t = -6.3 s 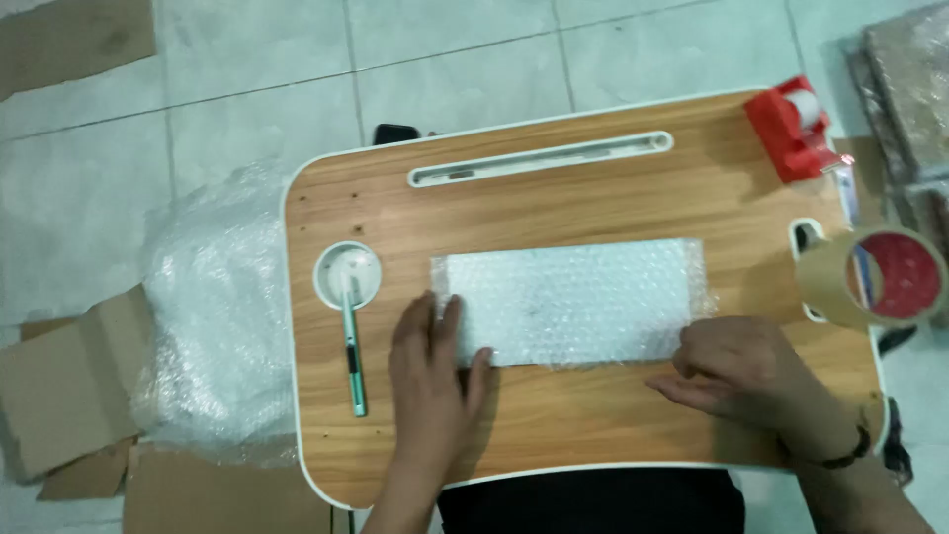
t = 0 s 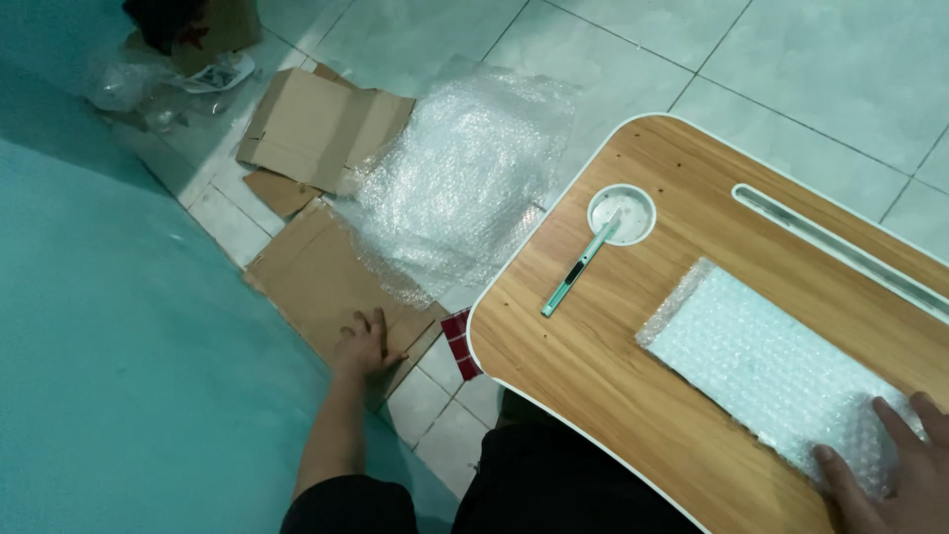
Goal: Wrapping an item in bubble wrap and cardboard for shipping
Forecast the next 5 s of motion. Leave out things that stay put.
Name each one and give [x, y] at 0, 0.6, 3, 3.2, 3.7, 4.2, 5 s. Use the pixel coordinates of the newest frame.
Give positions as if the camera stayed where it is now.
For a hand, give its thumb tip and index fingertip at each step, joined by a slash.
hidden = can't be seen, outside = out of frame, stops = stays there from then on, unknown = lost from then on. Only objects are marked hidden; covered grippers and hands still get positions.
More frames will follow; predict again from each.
bubble-wrapped blue and white flat item: [778, 375] [778, 375] [778, 375] [799, 413] outside [830, 428] [899, 420]
creased cardboard sheet with blue label: [341, 297] [291, 251] outside [765, 204] outside [858, 343] [934, 351]
left hand: [408, 351]/[376, 308] [311, 259]/[281, 250] [435, 125]/[402, 85] [618, 207]/[623, 191] [846, 394]/[875, 397] [760, 508]/[785, 507] [876, 395]/[874, 323]
right hand: [823, 453]/[879, 404] [829, 455]/[882, 408] [639, 371]/[636, 352] [756, 475]/[842, 391] outside/[804, 503] outside/[942, 438] [757, 470]/[748, 438]

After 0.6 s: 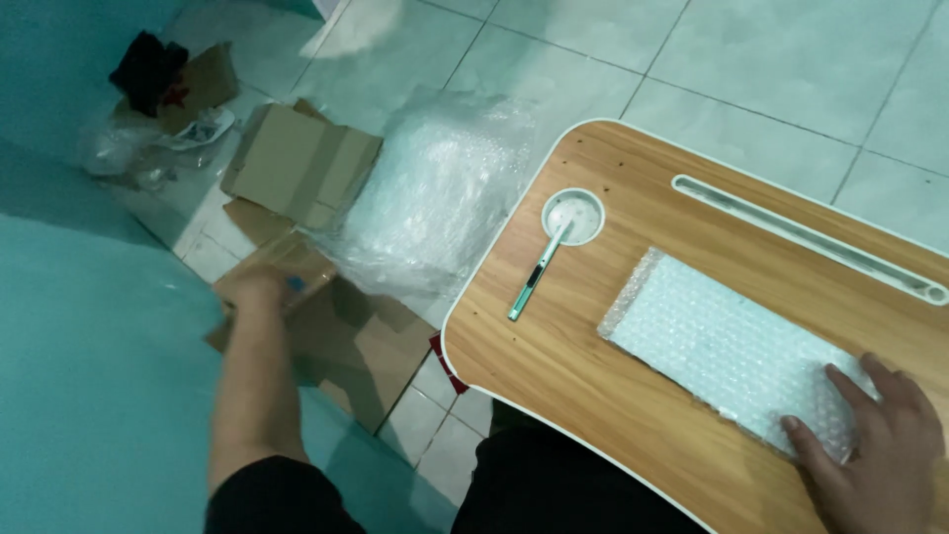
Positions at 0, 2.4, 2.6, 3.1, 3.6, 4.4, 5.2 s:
bubble-wrapped blue and white flat item: [737, 356] [737, 356] [756, 381] [735, 508] [784, 393] [838, 375] [769, 383]
creased cardboard sheet with blue label: [274, 285] [378, 21] [655, 188] [843, 255] [793, 307] [839, 303] [814, 310]
left hand: [294, 290]/[265, 285] [362, 153]/[324, 122] [526, 205]/[528, 191] [759, 352]/[788, 351] [719, 475]/[743, 471] [788, 349]/[789, 285] [744, 369]/[783, 315]
right hand: [789, 419]/[832, 368] [593, 357]/[590, 340] [722, 446]/[785, 354] outside/[772, 468] [806, 520]/[878, 387] [715, 439]/[710, 411] [803, 476]/[795, 463]

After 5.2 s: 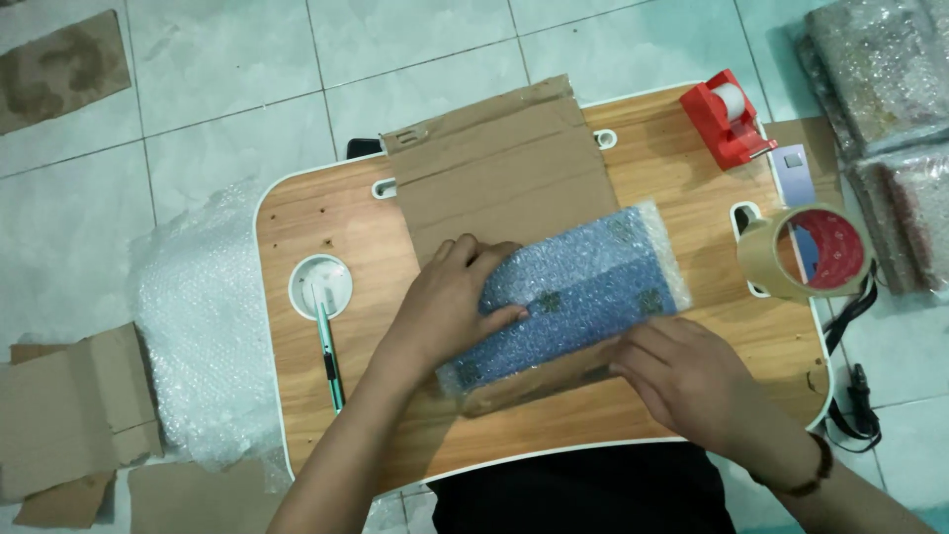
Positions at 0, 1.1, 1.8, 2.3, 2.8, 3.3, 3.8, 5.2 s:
left hand: [525, 313]/[519, 246] [509, 376]/[478, 298] [507, 365]/[479, 296] [500, 367]/[451, 301] stops
right hand: [616, 367]/[607, 359] [655, 330]/[682, 308] [609, 343]/[615, 316] [620, 346]/[649, 288] [711, 324]/[712, 301] [660, 388]/[686, 376] [666, 327]/[700, 351] [664, 318]/[708, 340]

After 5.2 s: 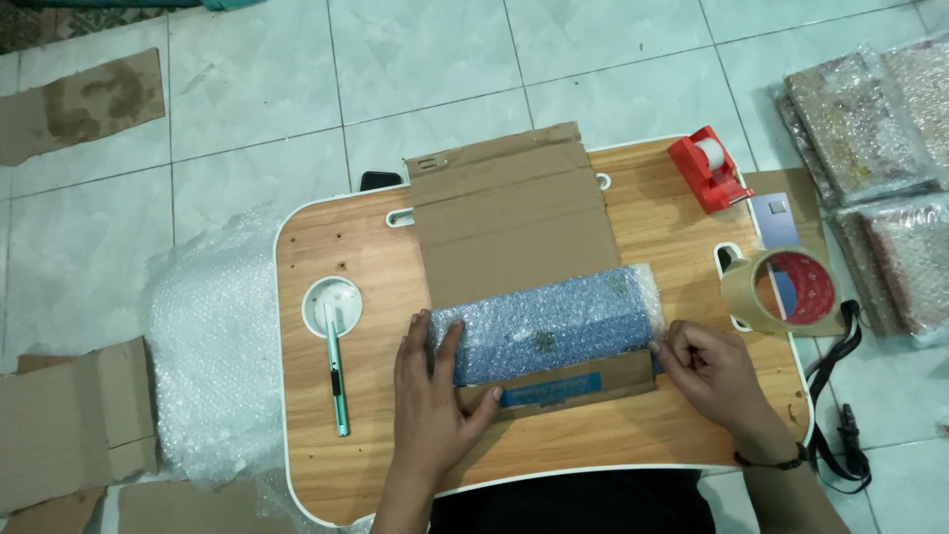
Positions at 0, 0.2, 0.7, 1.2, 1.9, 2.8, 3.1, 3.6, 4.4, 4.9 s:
left hand: [496, 385]/[458, 322] [496, 384]/[459, 322] [495, 381]/[463, 320] [496, 385]/[464, 320] [496, 387]/[458, 321] [488, 393]/[455, 326] [490, 394]/[497, 378] [532, 413]/[513, 374] [540, 429]/[541, 378] [539, 421]/[540, 379]
right hand: [653, 346]/[693, 368] [654, 345]/[694, 367] [653, 342]/[692, 364] [656, 353]/[689, 369] [670, 362]/[705, 380] [668, 413]/[693, 390] [640, 381]/[664, 368] [623, 365]/[635, 325] [588, 407]/[579, 377] [594, 412]/[577, 380]

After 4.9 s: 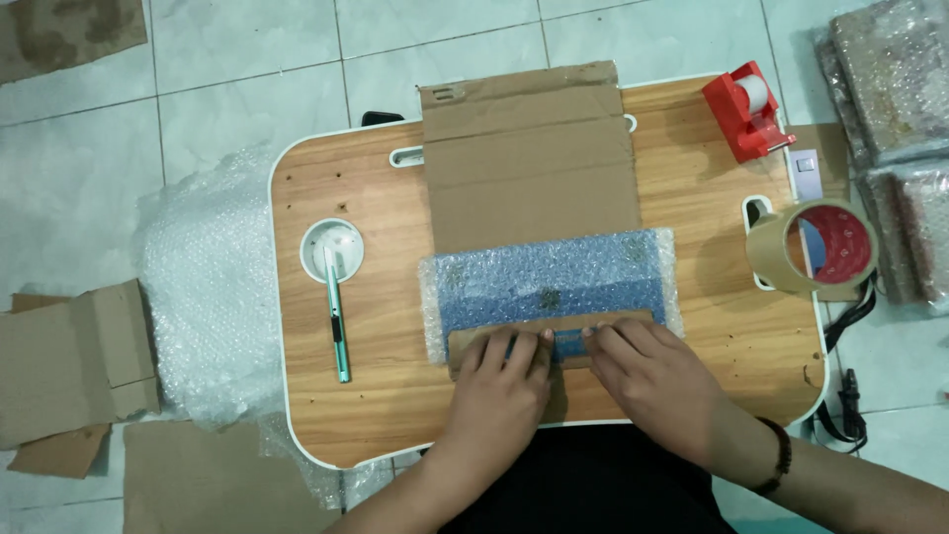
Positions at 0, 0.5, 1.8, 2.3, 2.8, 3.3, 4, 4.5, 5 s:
creased cardboard sheet with blue label: [535, 227] [532, 226] [528, 217] [519, 210] [520, 209] [519, 211] [524, 209] stops
left hand: [544, 373]/[547, 331] [558, 379]/[550, 347] [573, 421]/[541, 330] [564, 426]/[537, 324] [572, 434]/[538, 323] [575, 426]/[537, 323] [573, 368]/[548, 333] stops
right hand: [600, 367]/[585, 334] [581, 383]/[591, 340] [588, 402]/[598, 379] [573, 381]/[600, 375] [572, 378]/[598, 375] [571, 380]/[591, 381] [605, 363]/[626, 384] [590, 353]/[635, 376] [592, 356]/[634, 378]

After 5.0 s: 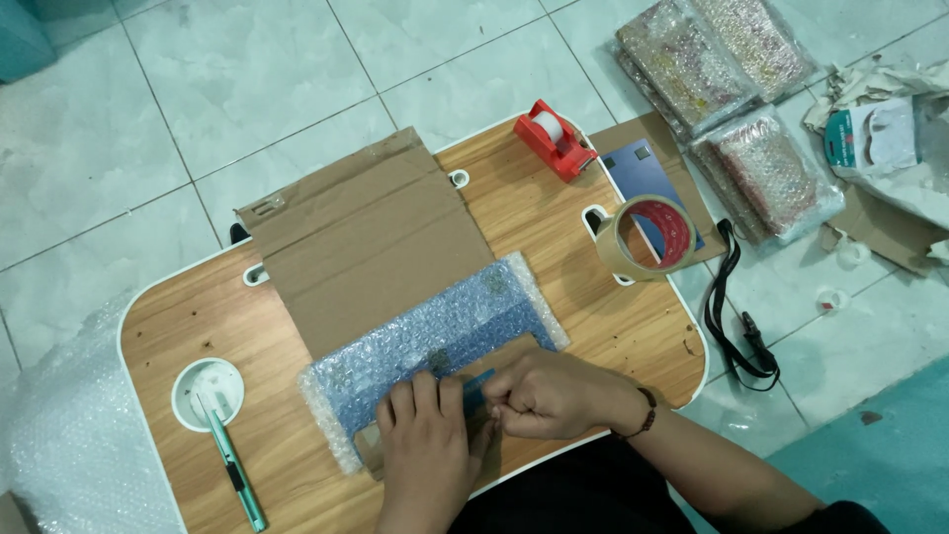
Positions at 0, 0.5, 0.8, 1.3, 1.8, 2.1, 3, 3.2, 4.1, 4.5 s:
left hand: [493, 417]/[455, 398] [492, 418]/[455, 397] [493, 417]/[456, 398] [494, 413]/[457, 398] [490, 412]/[455, 394] [490, 413]/[455, 395] [488, 417]/[457, 394] [468, 428]/[458, 397] [386, 406]/[339, 360] [395, 415]/[309, 390]
right hand: [491, 414]/[537, 419] [488, 411]/[538, 417] [488, 411]/[538, 416] [488, 411]/[536, 416] [488, 411]/[538, 414] [489, 412]/[540, 414] [476, 430]/[502, 430] [482, 403]/[482, 381] [494, 359]/[513, 296] [509, 366]/[527, 295]

